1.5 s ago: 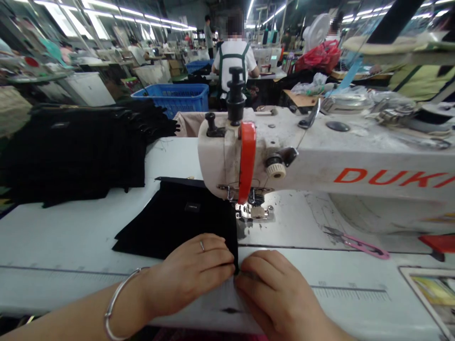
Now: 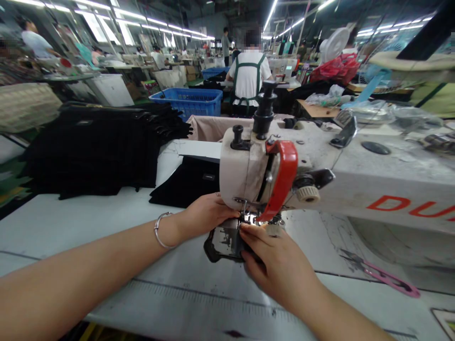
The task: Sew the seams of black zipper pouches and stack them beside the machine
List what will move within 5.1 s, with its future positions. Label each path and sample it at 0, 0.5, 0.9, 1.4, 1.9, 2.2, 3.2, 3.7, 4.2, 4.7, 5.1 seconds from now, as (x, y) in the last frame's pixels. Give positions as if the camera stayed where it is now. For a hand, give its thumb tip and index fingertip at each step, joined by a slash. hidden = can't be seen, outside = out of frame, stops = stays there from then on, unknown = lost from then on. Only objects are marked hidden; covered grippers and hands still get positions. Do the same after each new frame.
black zipper pouch: (196, 183) (194, 184) (166, 216) (183, 278) (196, 284) (212, 263) (191, 293) (195, 307) (198, 284) (198, 275) (198, 275)
left hand: (236, 214)/(241, 216) (233, 212)/(243, 213) (223, 223)/(239, 225) (227, 222)/(244, 223) (231, 236)/(245, 236) (213, 272)/(228, 240) outside/(155, 340) (203, 263)/(245, 252) (210, 243)/(248, 236) outside outside
right hand: (249, 251)/(240, 235) (250, 250)/(240, 237) (252, 252)/(239, 241) (247, 261)/(232, 237) (248, 257)/(237, 238) (255, 259)/(241, 244) (231, 332)/(219, 312) outside/(226, 339) (244, 332)/(226, 324) outside outside

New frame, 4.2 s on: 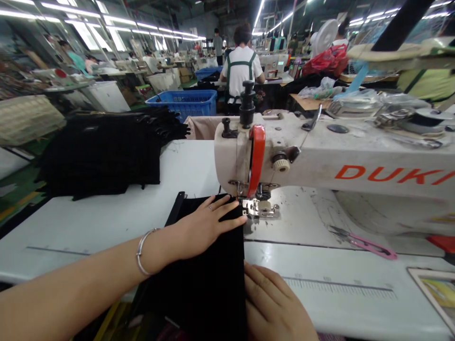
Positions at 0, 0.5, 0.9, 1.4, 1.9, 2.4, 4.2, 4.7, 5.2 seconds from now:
black zipper pouch: (205, 263) (203, 254) (204, 254) (203, 254) (203, 253) (203, 252) hidden (208, 216) (207, 196)
left hand: (213, 230)/(246, 221) (217, 326)/(242, 312) outside/(245, 338) outside/(242, 339) outside outside/(244, 338) unknown
right hand: (246, 298)/(231, 294) outside outside outside outside (235, 339)/outside unknown

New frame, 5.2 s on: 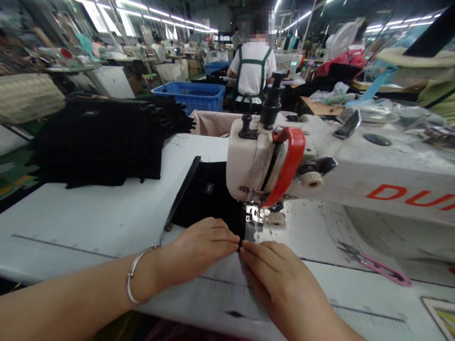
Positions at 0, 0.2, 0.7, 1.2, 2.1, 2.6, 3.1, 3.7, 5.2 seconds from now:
black zipper pouch: (210, 197) (211, 189) (213, 174) (211, 173) (198, 276) (193, 269) (191, 267) (195, 256) (198, 217)
left hand: (229, 252)/(242, 251) (230, 237)/(243, 239) (237, 209)/(242, 213) (234, 206)/(241, 209) (229, 238)/(243, 222) (219, 251)/(251, 247) (226, 253)/(241, 248) (232, 264)/(248, 247) (233, 270)/(244, 256)
right hand: (249, 266)/(238, 253) (251, 253)/(239, 242) (254, 237)/(242, 226) (253, 234)/(242, 227) (258, 238)/(247, 238) (258, 265)/(246, 270) (258, 268)/(245, 271) (260, 267)/(252, 272) (261, 257)/(241, 253)

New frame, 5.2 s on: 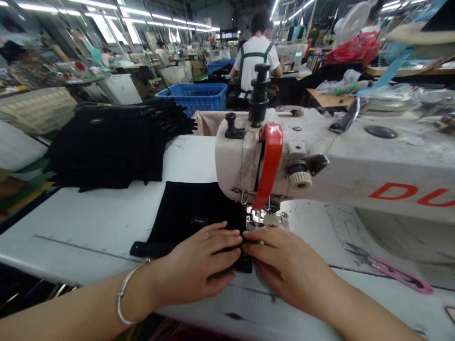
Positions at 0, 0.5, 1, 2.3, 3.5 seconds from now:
black zipper pouch: (197, 218) (199, 192) (201, 183) (199, 186) (191, 189)
left hand: (232, 271)/(243, 257) (236, 236)/(244, 224) (229, 226)/(234, 225) (242, 214)/(242, 218) (234, 214)/(239, 213)
right hand: (261, 258)/(240, 253) (260, 242)/(247, 231) (266, 226)/(270, 234) (260, 224)/(252, 224) (253, 224)/(249, 225)

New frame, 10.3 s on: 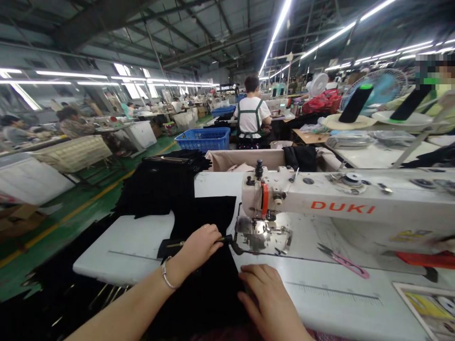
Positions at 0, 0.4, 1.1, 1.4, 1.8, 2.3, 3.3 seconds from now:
black zipper pouch: (200, 254) (221, 283) (225, 293) (223, 296) (189, 294) (222, 241) (220, 245)
left hand: (224, 245)/(222, 244) (221, 267)/(225, 261) (221, 274)/(222, 274) (221, 266)/(224, 265) (222, 254)/(218, 260) (253, 216)/(253, 212) (242, 240)/(256, 232)
right hand: (246, 293)/(238, 278) (247, 279)/(239, 282) (248, 285)/(249, 286) (240, 279)/(238, 284) (236, 305)/(213, 293) (258, 241)/(251, 241) (258, 248)/(250, 246)

